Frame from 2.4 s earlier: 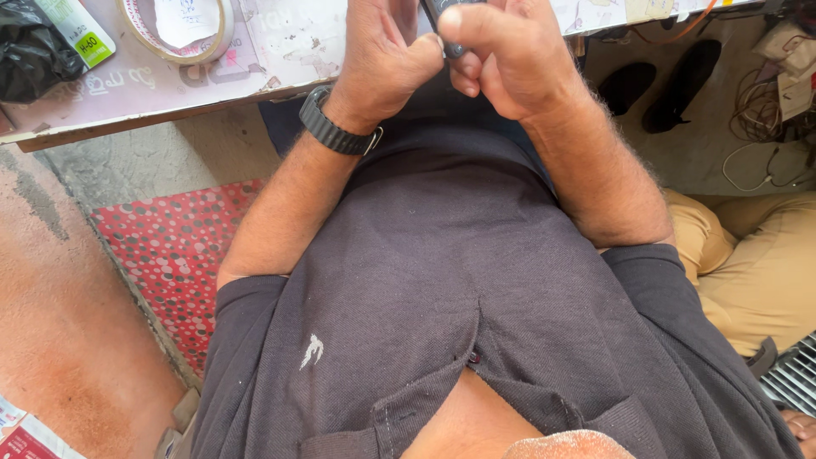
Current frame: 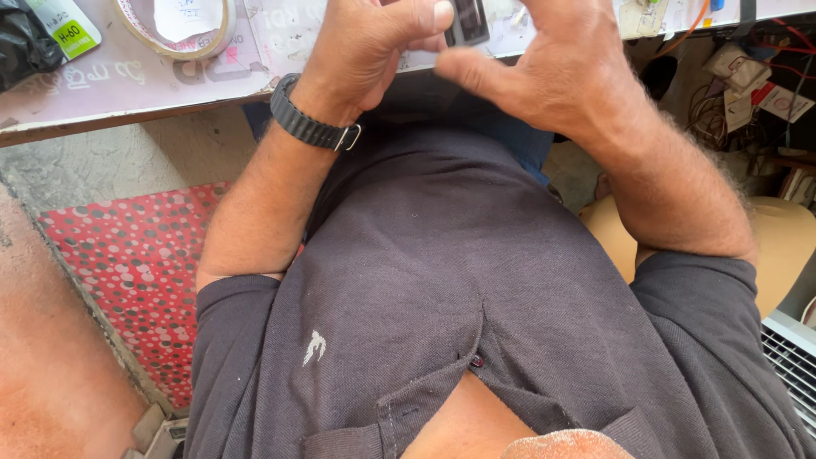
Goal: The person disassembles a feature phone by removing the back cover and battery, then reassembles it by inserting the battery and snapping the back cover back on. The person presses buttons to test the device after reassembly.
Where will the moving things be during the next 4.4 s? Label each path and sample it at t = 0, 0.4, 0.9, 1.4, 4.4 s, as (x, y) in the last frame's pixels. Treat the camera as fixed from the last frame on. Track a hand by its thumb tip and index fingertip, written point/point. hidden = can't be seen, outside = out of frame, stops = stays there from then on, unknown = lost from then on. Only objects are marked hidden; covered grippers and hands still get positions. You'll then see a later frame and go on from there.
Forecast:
black feature phone body: (464, 18) (464, 21) (457, 23) (450, 13) outside
dark phone front cover: (469, 18) (473, 21) (475, 24) outside hidden
left hand: (442, 10)/outside (452, 35)/(452, 1) (454, 39)/outside outside outside

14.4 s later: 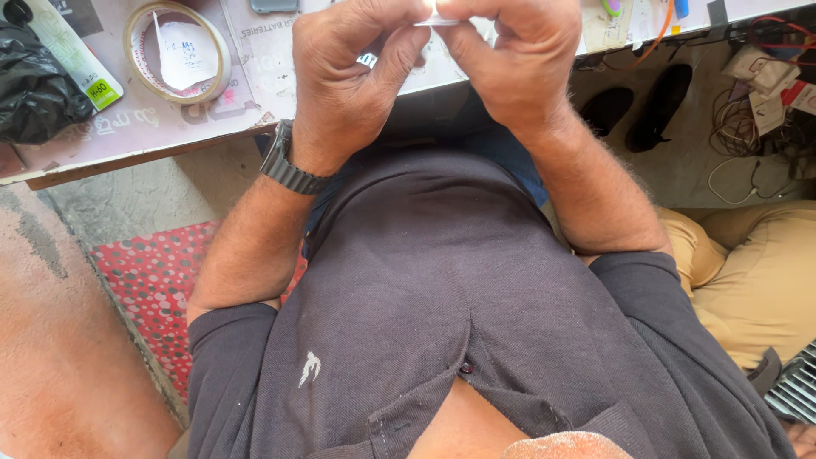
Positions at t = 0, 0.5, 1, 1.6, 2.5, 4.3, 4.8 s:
black feature phone body: (371, 55) (371, 55) (371, 55) (371, 55) (371, 55) (371, 55) (391, 28)
small white tape strip: (436, 22) (430, 37) (430, 38) (428, 47) hidden hidden hidden
left hand: (430, 32)/(425, 14) (421, 45)/(418, 43) (430, 46)/(417, 47) (413, 51)/(413, 50) (362, 115)/(348, 104) unknown
right hand: (431, 19)/(440, 13) (423, 43)/(443, 40) (429, 42)/(450, 47) (435, 54)/(459, 22) unknown

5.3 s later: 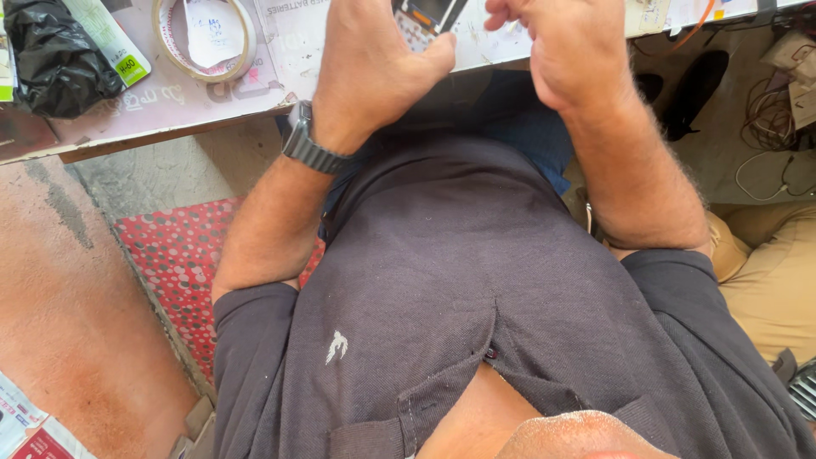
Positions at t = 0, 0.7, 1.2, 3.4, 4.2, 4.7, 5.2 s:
black feature phone body: (427, 15) (443, 71) (451, 63) (453, 87) stops
left hand: (441, 39)/(416, 6) (443, 72)/(456, 19) (443, 73)/(460, 14) (452, 88)/(449, 15) (450, 92)/(449, 27) (455, 83)/(450, 14) (456, 81)/(444, 30)

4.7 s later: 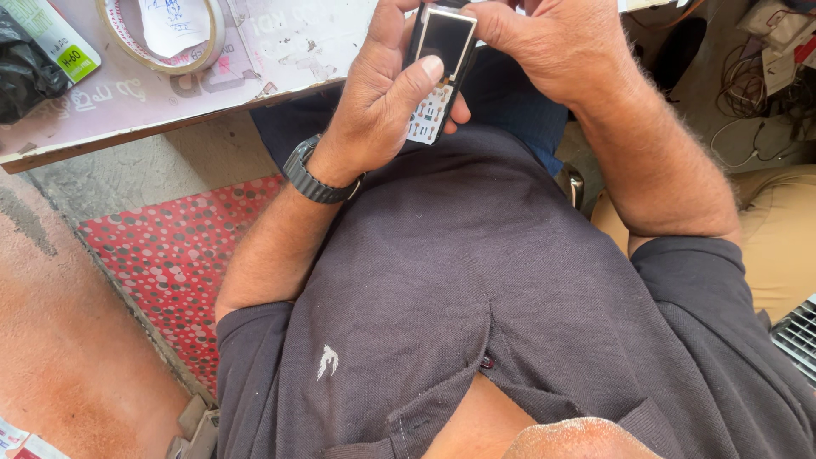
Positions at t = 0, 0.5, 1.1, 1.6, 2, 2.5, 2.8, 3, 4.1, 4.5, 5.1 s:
small white tape strip: hidden hidden (427, 40) (427, 46) (418, 60) (418, 57) (424, 58) (422, 61) (450, 26) (452, 25) (467, 21)
left hand: (435, 66)/outside (436, 64)/(422, 7) (434, 70)/(420, 14) (437, 73)/(431, 21) (442, 81)/(435, 16) (434, 89)/(431, 19) (435, 90)/(432, 31) (449, 92)/(435, 36) (441, 83)/outside (442, 87)/outside (445, 89)/(452, 29)
right hand: (470, 16)/(479, 20) (471, 24)/(471, 10) (477, 38)/(473, 20) (470, 47)/(466, 41) (460, 55)/(463, 52) (465, 59)/(463, 57) (454, 81)/(454, 74) (447, 92)/(455, 59) (469, 32)/(483, 35) (466, 38)/(470, 15) (477, 40)/(487, 32)

